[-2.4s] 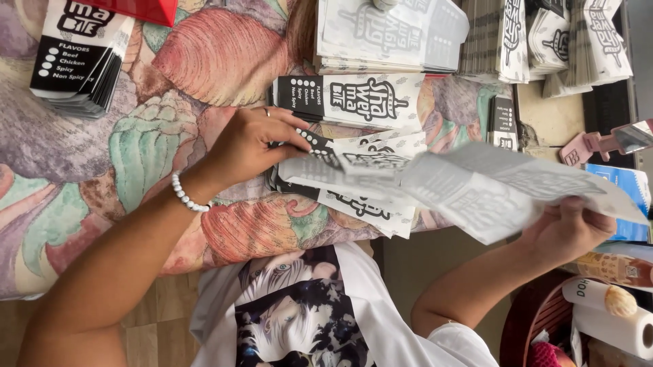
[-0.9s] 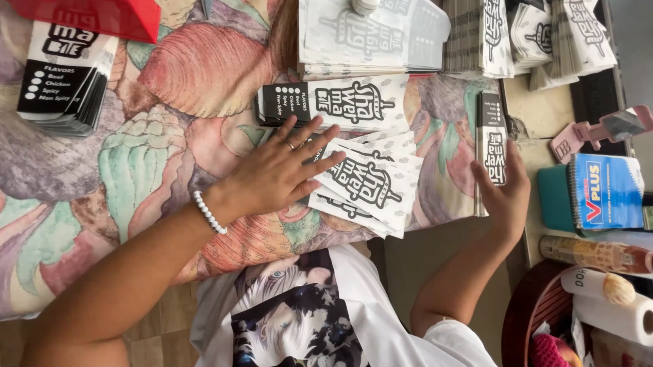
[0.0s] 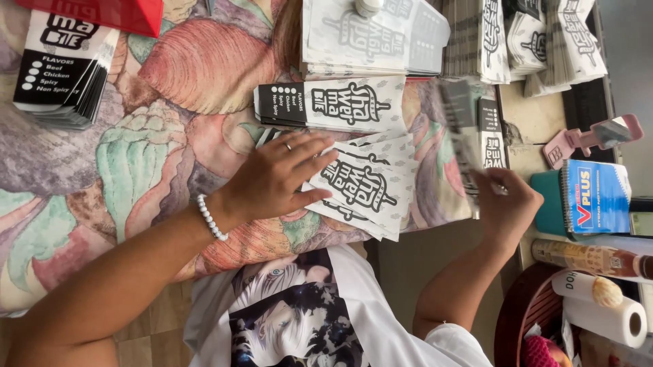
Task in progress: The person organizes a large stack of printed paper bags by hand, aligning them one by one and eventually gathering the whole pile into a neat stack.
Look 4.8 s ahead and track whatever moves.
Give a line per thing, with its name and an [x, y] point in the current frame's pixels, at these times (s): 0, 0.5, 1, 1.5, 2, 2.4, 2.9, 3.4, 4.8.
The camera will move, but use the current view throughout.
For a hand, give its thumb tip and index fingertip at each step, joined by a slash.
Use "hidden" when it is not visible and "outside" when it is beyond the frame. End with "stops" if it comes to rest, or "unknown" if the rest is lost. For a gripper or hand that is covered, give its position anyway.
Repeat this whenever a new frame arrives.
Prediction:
black-and-white printed paper bag: [469, 143] [364, 177] [375, 176] [469, 187] [461, 168] [375, 164] [344, 178] [344, 178] hidden
black-and-white printed paper bag: hidden [486, 150] [486, 150] [486, 150] [486, 150] [486, 150] [496, 148] [489, 140] [465, 165]
left hand: [335, 195]/[336, 155] [313, 162]/[319, 158] [303, 153]/[303, 144] [305, 191]/[300, 160] [298, 157]/[301, 154] [301, 182]/[292, 177] [320, 192]/[338, 163] [327, 188]/[337, 152] [300, 155]/[290, 145]
right hand: [472, 169]/[484, 172] [397, 203]/[428, 143] [428, 165]/[439, 161] [538, 182]/[539, 180] [523, 173]/[551, 163] [420, 191]/[424, 177] [470, 174]/[484, 179] [494, 171]/[498, 182] [521, 180]/[529, 179]

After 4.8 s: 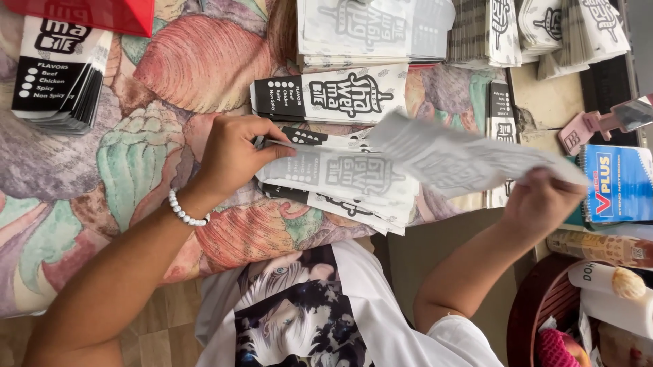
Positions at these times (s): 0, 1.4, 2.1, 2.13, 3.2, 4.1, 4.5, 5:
black-and-white printed paper bag: [469, 158] [403, 179] [356, 167] [356, 168] [344, 185] hidden hidden hidden
black-and-white printed paper bag: [501, 127] [501, 127] [501, 127] [501, 127] [506, 122] [389, 180] [374, 173] [361, 183]
left hand: [299, 153]/[287, 143] [307, 204]/[309, 123] [316, 206]/[310, 180] [324, 211]/[325, 176] [326, 173]/[328, 145] [331, 204]/[332, 124] [319, 165]/[325, 164] [305, 144]/[316, 138]
right hand: [532, 169]/[541, 169] [485, 164]/[487, 159] [398, 227]/[378, 199] [405, 234]/[383, 197] [511, 156]/[524, 159] [448, 169]/[453, 167] [408, 184]/[419, 163] [432, 201]/[452, 131]

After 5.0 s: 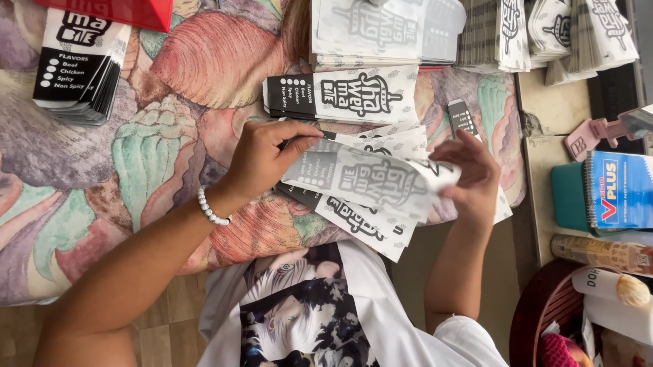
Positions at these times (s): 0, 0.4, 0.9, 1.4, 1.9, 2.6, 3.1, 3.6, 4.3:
black-and-white printed paper bag: [369, 175] [367, 167] [370, 167] [434, 183] [517, 182] [359, 169] [359, 169] hidden hidden
black-and-white printed paper bag: [469, 138] [469, 138] [469, 138] [469, 138] [469, 138] [475, 161] [472, 149] [397, 181] [385, 164]
left hand: [313, 138]/[324, 133] [304, 134]/[308, 115] [302, 130]/[294, 115] [311, 190]/[315, 120] [295, 146]/[303, 149] [336, 195]/[347, 165] [339, 182]/[345, 158] [356, 154]/[361, 148] [307, 136]/[313, 128]
right hand: [437, 200]/[458, 130] [426, 179]/[458, 115] [451, 156]/[469, 154] [504, 174]/[515, 165] [591, 189]/[597, 181] [453, 181]/[482, 151] [488, 171]/[493, 167] [434, 166]/[439, 162] [444, 149]/[460, 145]

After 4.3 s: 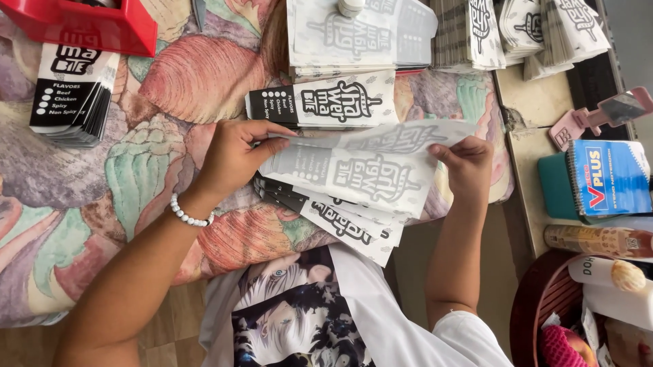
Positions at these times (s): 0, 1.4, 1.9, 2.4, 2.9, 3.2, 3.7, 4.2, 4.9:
fanned pile of printed paper bags: [337, 206] [337, 206] [337, 206] [344, 184] [342, 190] [342, 193] [351, 114] [360, 133] [337, 151]
black-and-white printed paper bag: [367, 165] [479, 122] [366, 156] hidden hidden hidden hidden hidden hidden
left hand: [288, 142]/[294, 135] [291, 159]/[295, 167] [325, 229]/[329, 154] [313, 219]/[336, 151] [310, 213]/[328, 158] [307, 213]/[331, 159] [370, 206]/[280, 126] [354, 194]/[296, 105] [340, 193]/[270, 91]
right hand: [427, 148]/[442, 143] [553, 179]/[574, 175] [412, 197]/[381, 174] [342, 174]/[335, 129] [336, 179]/[328, 145] [333, 183]/[333, 154] [373, 136]/[387, 130] [366, 177]/[350, 129] [412, 153]/[362, 105]

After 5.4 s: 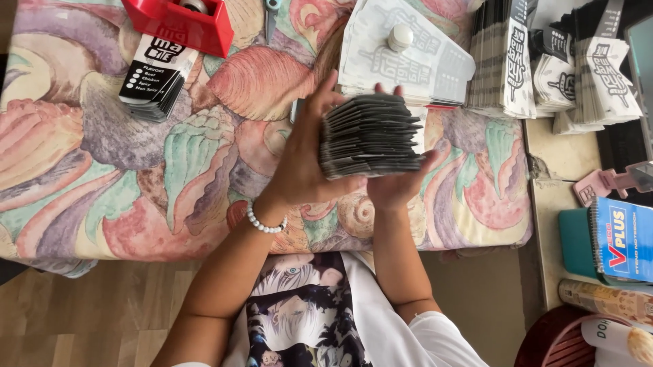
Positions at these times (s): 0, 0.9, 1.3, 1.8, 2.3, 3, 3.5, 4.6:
fanned pile of printed paper bags: [369, 138] [375, 124] [375, 120] [384, 126] [385, 118] [381, 125] [372, 124] [397, 73]
neat stack of printed paper bags: [302, 110] [302, 110] [302, 110] [302, 110] [302, 110] [302, 110] [371, 127] [397, 53]
left hand: [365, 177]/[331, 81] [363, 155]/[351, 100] [356, 150]/[342, 109] [358, 154]/[349, 115] [359, 138]/[348, 140] [336, 165]/[356, 76] [319, 147]/[324, 110] [373, 94]/outside
right hand: [434, 145]/[400, 98] [423, 142]/[407, 86] [417, 149]/[415, 86] [396, 176]/[397, 126] [365, 146]/[374, 120] [387, 114]/[380, 97] [361, 160]/[355, 96] [399, 79]/[413, 68]

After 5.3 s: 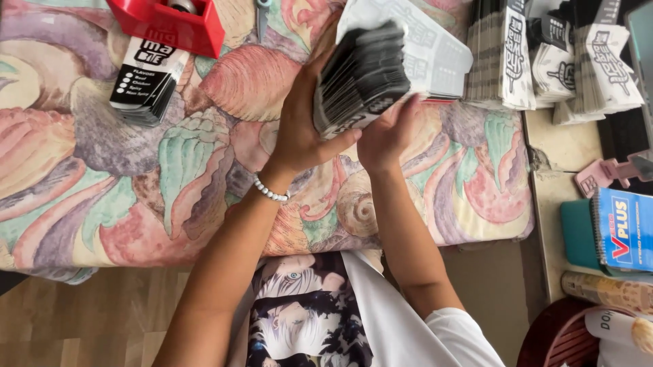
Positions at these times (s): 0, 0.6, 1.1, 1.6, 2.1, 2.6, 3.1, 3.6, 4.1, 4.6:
fanned pile of printed paper bags: [362, 82] [361, 72] [361, 69] [365, 85] [362, 87] [368, 72] [357, 61] [352, 127] [360, 118] [356, 120]
neat stack of printed paper bags: [362, 63] [345, 50] [342, 47] [343, 64] [343, 65] [342, 52] [319, 39] [340, 120] [361, 103] [362, 112]
left hand: [360, 128]/[331, 51] [342, 126]/[320, 73] [342, 131]/[321, 75] [346, 138]/[330, 82] [339, 136]/[327, 110] [337, 128]/[323, 114] [333, 111]/[319, 114] [331, 154]/[325, 138] [314, 135]/[321, 99] [309, 146]/[307, 110]
right hand: [418, 95]/[388, 57] [392, 85]/[353, 64] [398, 106]/[370, 74] [406, 115]/[391, 75] [379, 139]/[371, 112] [364, 141]/[355, 122] [349, 101]/[363, 79] [371, 117]/[365, 117] [375, 153]/[370, 92] [374, 155]/[362, 89]

